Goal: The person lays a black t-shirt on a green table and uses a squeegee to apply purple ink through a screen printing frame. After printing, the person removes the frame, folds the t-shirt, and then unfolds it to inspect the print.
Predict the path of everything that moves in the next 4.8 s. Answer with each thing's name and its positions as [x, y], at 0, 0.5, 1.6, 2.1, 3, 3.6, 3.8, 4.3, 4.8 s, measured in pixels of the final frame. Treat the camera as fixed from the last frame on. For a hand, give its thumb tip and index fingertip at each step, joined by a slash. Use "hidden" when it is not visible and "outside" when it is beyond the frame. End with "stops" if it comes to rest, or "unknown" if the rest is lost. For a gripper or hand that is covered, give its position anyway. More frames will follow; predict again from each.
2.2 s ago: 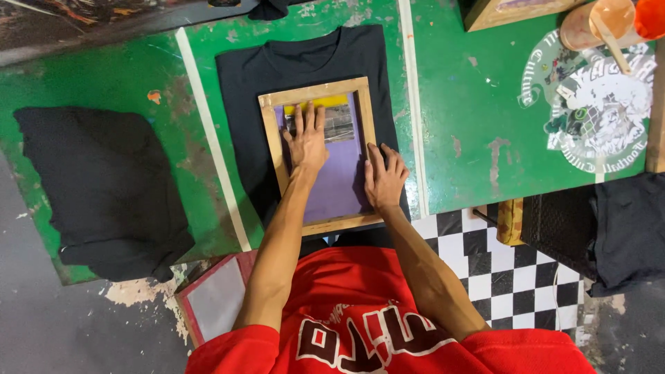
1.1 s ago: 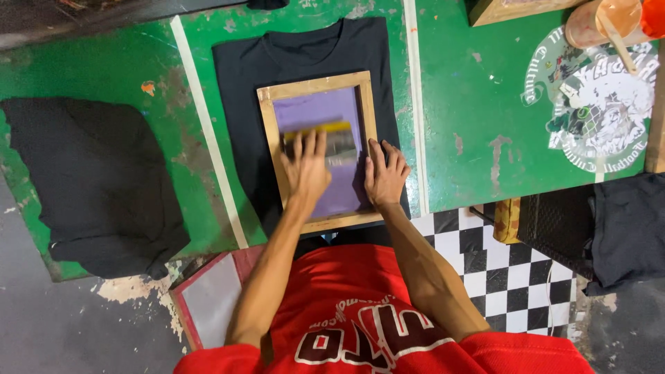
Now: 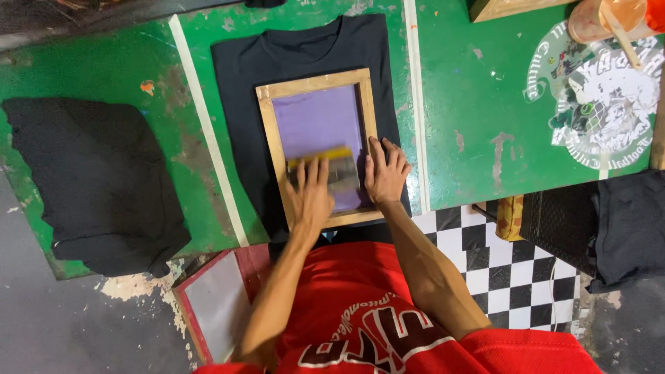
yellow-bladed squeegee: [324, 172] [317, 117] [319, 114] [332, 198] [325, 148] [328, 139] [326, 118] stops
left hand: [323, 194]/[325, 159] [315, 139]/[320, 104] [318, 136]/[322, 101] [334, 218]/[333, 184] [328, 173]/[327, 134] [331, 163]/[329, 127] [327, 140]/[326, 104] [320, 194]/[309, 168] [306, 222]/[303, 209]
right hand: [367, 156]/[370, 136] [368, 156]/[372, 136] [369, 156]/[373, 137] [369, 157]/[373, 138] [369, 158]/[374, 139] [370, 159]/[374, 141] [371, 159]/[375, 140] [373, 158]/[376, 139] [366, 228]/[368, 200]

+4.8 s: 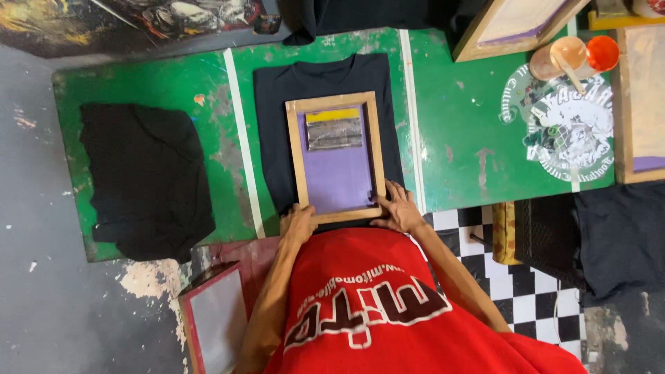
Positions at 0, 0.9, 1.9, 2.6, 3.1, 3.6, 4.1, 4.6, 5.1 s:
yellow-bladed squeegee: [334, 129] [333, 134] [330, 122] [373, 140] [452, 131] [448, 129] stops
small wooden frame with purple screen: [337, 158] [338, 166] [333, 155] [380, 172] [456, 163] [453, 159] [448, 160] stops
black t-shirt: [327, 143] [327, 143] [327, 143] [327, 143] [327, 143] [327, 143] [327, 143] [290, 148] [312, 145]
left hand: [314, 225]/[312, 213] [312, 233]/[308, 218] [312, 189]/[298, 173] [346, 182]/[336, 182] [431, 164]/[418, 159] [429, 163]/[415, 159] [379, 184]/[361, 180] [239, 186]/[227, 180] [246, 174]/[241, 173]
right hand: [371, 224]/[372, 199] [382, 226]/[382, 210] [360, 186]/[377, 168] [426, 165]/[434, 160] [499, 164]/[510, 159] [498, 160]/[508, 157] [430, 175]/[436, 171] [355, 169]/[366, 165] [375, 174]/[377, 173]

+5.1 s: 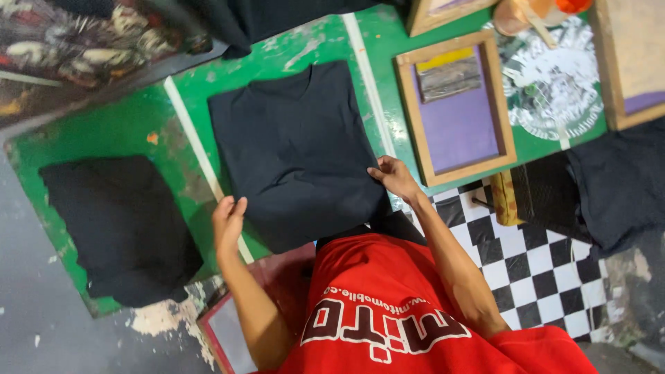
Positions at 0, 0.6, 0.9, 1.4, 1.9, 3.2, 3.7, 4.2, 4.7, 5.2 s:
black t-shirt: [298, 159] [541, 206] outside outside outside [626, 249] stops
black t-shirt: [120, 229] [120, 229] [120, 229] [120, 229] [120, 229] [120, 229] [120, 229] [120, 229] [148, 291] [199, 255]
left hand: [241, 200]/[237, 198] [436, 187]/[447, 128] [621, 201]/[649, 195] outside outside [400, 363]/[398, 350] [338, 360]/[333, 347] [274, 321]/[260, 317] [223, 302]/[216, 303] [248, 238]/[252, 232]
right hand: [371, 171]/[373, 170] [621, 274]/[644, 262] outside outside outside [470, 319]/[465, 317] [377, 347]/[375, 341] [299, 309]/[295, 305] [265, 286]/[257, 278] [261, 256]/[263, 255]

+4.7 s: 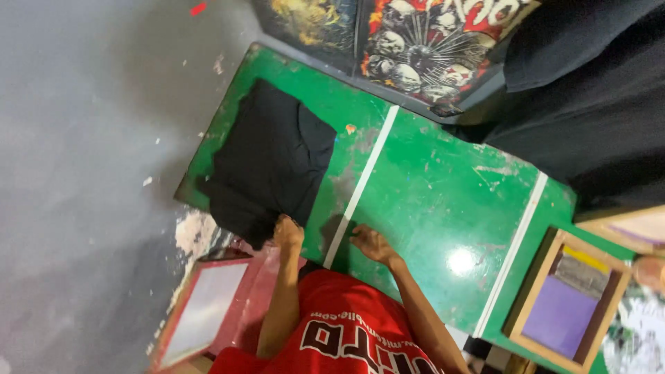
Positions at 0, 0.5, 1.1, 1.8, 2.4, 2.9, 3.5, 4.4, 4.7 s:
black t-shirt: [270, 163] [351, 172] [460, 233] [526, 248] [522, 234] [573, 289] [560, 281] [581, 295] [573, 283]
left hand: [294, 222]/[288, 218] [395, 201]/[396, 201] [449, 167]/[449, 159] [472, 200]/[477, 203] [474, 183]/[487, 188] [484, 255]/[515, 221] [503, 230]/[485, 226] [509, 247]/[509, 239] [500, 218]/[512, 196]
right hand: [354, 241]/[352, 231] [385, 220]/[384, 221] [479, 248]/[468, 246] [587, 262]/[508, 218] [476, 236]/[503, 225] [500, 242]/[502, 267] [484, 236]/[498, 225] [507, 256]/[509, 250] [508, 261]/[503, 262]

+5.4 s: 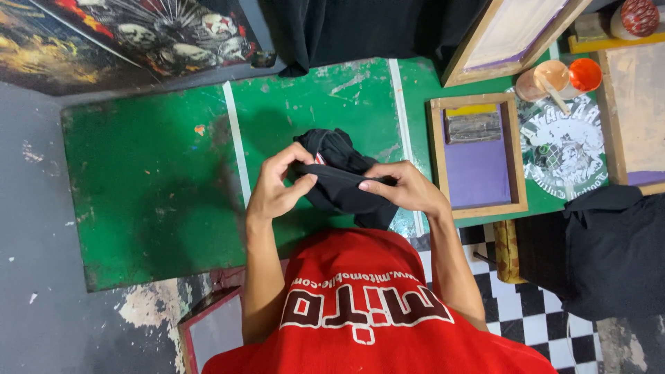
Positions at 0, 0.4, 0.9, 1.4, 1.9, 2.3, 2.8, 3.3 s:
black t-shirt: [344, 179] [342, 179] [339, 179] [339, 178] [343, 179] [340, 182] [348, 174] [344, 163]
left hand: [316, 179]/[315, 166] [318, 182]/[320, 181] [316, 187]/[312, 190] [313, 190]/[304, 195] [321, 199]/[321, 190] [302, 187]/[297, 202] [298, 196]/[296, 199] [320, 196]/[315, 157]
right hand: [366, 186]/[365, 189] [357, 191]/[357, 195] [357, 191]/[357, 195] [352, 197]/[354, 198] [350, 187]/[352, 190] [366, 189]/[365, 187] [407, 118]/[404, 117] [335, 181]/[358, 169]

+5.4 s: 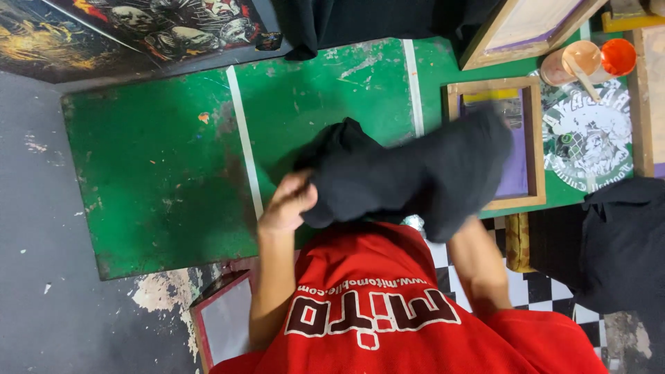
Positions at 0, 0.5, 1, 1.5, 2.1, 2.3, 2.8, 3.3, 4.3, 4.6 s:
black t-shirt: [390, 171] [355, 174] [345, 178] [353, 179] [359, 173] [358, 172] [354, 175] [357, 167] [352, 168] [346, 171]
left hand: [319, 193]/[323, 191] [334, 175]/[320, 176] [298, 181]/[280, 194] [298, 205]/[294, 180] [347, 190]/[347, 188] [341, 189]/[341, 175] [336, 189]/[335, 163] [337, 180]/[346, 162] [327, 186]/[337, 170] [320, 162]/[332, 163]
right hand: [479, 153]/[463, 165] [344, 187]/[357, 180] [362, 182]/[370, 174] [391, 173]/[382, 168] [368, 190]/[366, 188] [353, 198]/[350, 181] [361, 175]/[355, 168] [370, 165]/[375, 149] [342, 188]/[343, 157] [352, 186]/[352, 180]

